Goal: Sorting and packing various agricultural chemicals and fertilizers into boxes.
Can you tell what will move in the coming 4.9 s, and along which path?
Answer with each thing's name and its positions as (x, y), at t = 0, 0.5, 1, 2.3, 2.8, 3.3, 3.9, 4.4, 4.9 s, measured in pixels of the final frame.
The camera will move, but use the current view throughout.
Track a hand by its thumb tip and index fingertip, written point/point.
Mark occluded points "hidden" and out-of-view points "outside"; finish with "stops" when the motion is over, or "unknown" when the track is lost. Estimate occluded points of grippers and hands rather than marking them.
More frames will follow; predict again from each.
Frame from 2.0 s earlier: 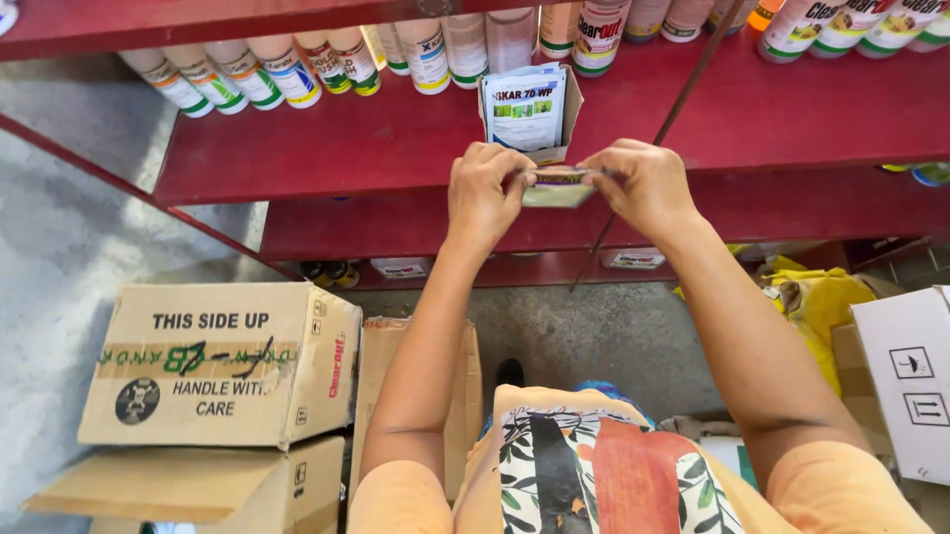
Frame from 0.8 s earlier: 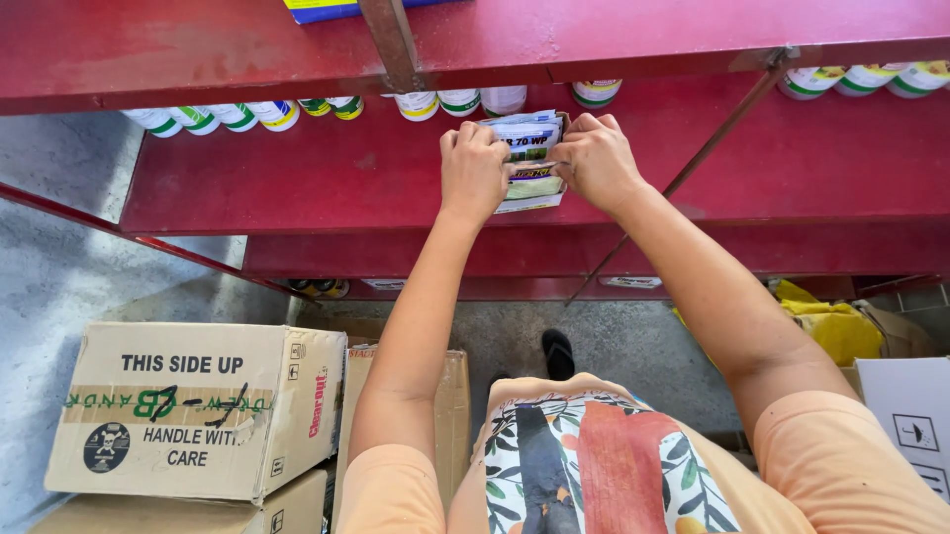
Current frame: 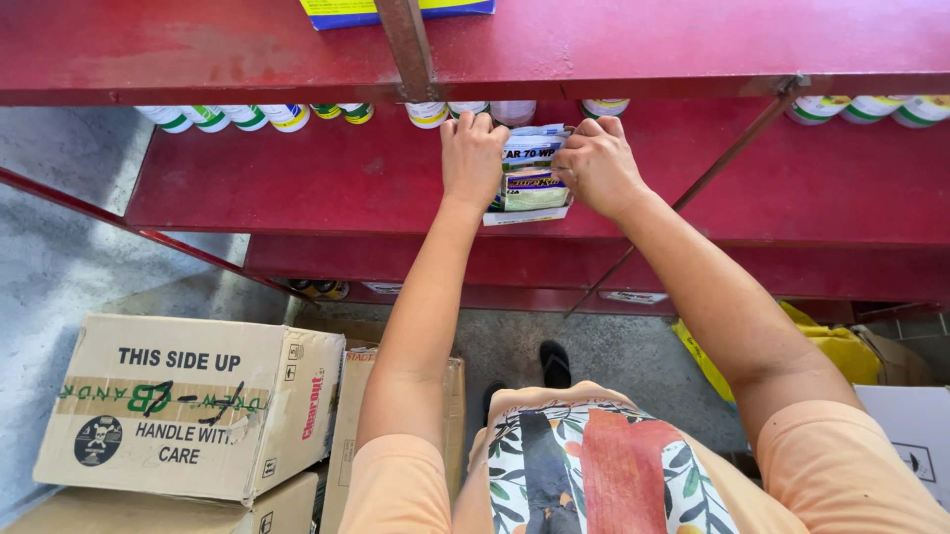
left hand: (499, 145)/(503, 141) (478, 129)/(478, 127) (501, 140)/(502, 131) (503, 134)/(509, 135) (498, 162)/(500, 143) (492, 297)/(490, 279) outside/(544, 533) outside outside
right hand: (557, 173)/(562, 171) (558, 161)/(561, 157) (559, 168)/(561, 167) (570, 166)/(576, 153) (571, 189)/(576, 159) (565, 318)/(580, 289) outside outside outside

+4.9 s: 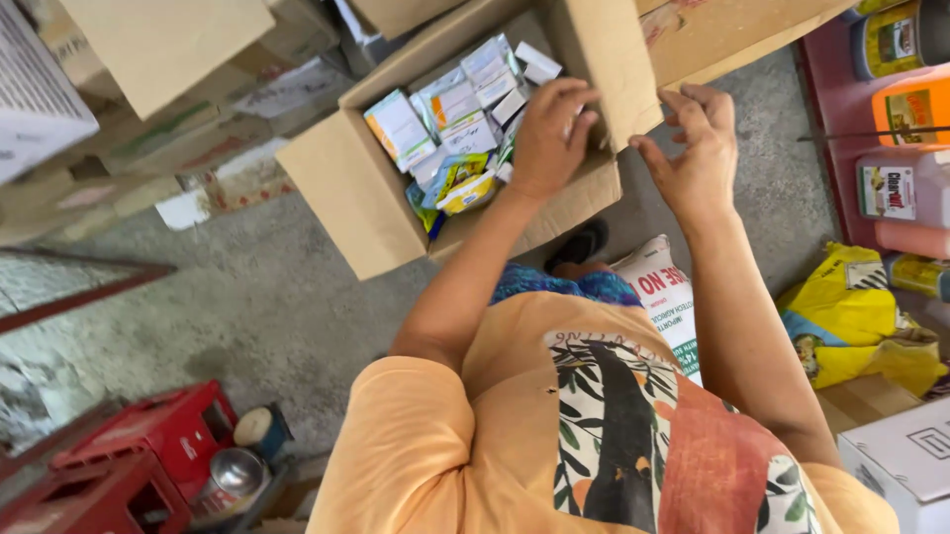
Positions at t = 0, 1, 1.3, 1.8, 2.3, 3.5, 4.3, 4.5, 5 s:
purple and white sachets with green logo: hidden (509, 117) (509, 118) (510, 101) (550, 75) outside outside outside outside
left hand: (591, 117)/(593, 96) (506, 159)/(507, 139) (520, 166)/(518, 141) (501, 138)/(513, 112) (510, 115)/(515, 92) outside outside outside outside
right hand: (634, 144)/(667, 95) (529, 132)/(508, 112) (518, 119)/(513, 118) (520, 92)/(508, 68) (559, 98)/(573, 69) outside outside outside outside

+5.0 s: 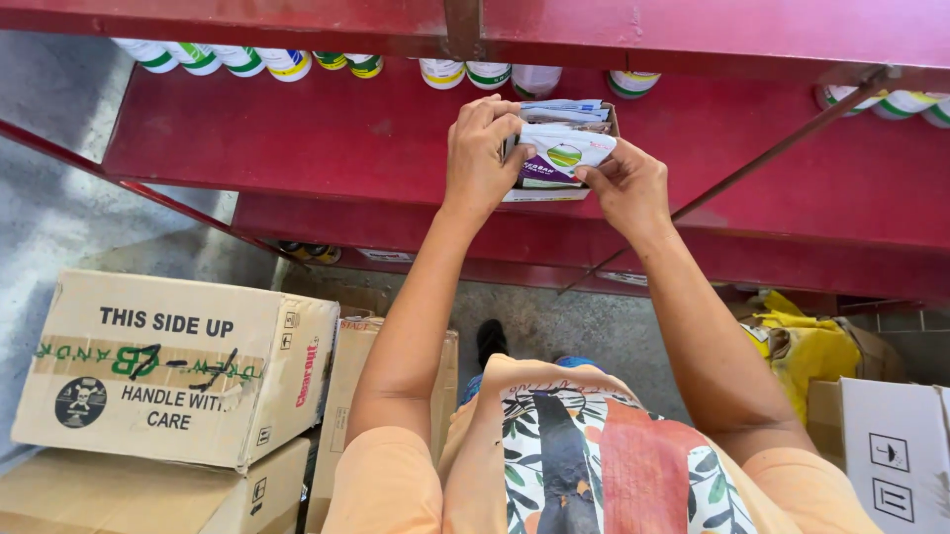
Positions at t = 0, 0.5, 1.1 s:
purple and white sachets with green logo: (560, 157) (543, 162) (542, 165)

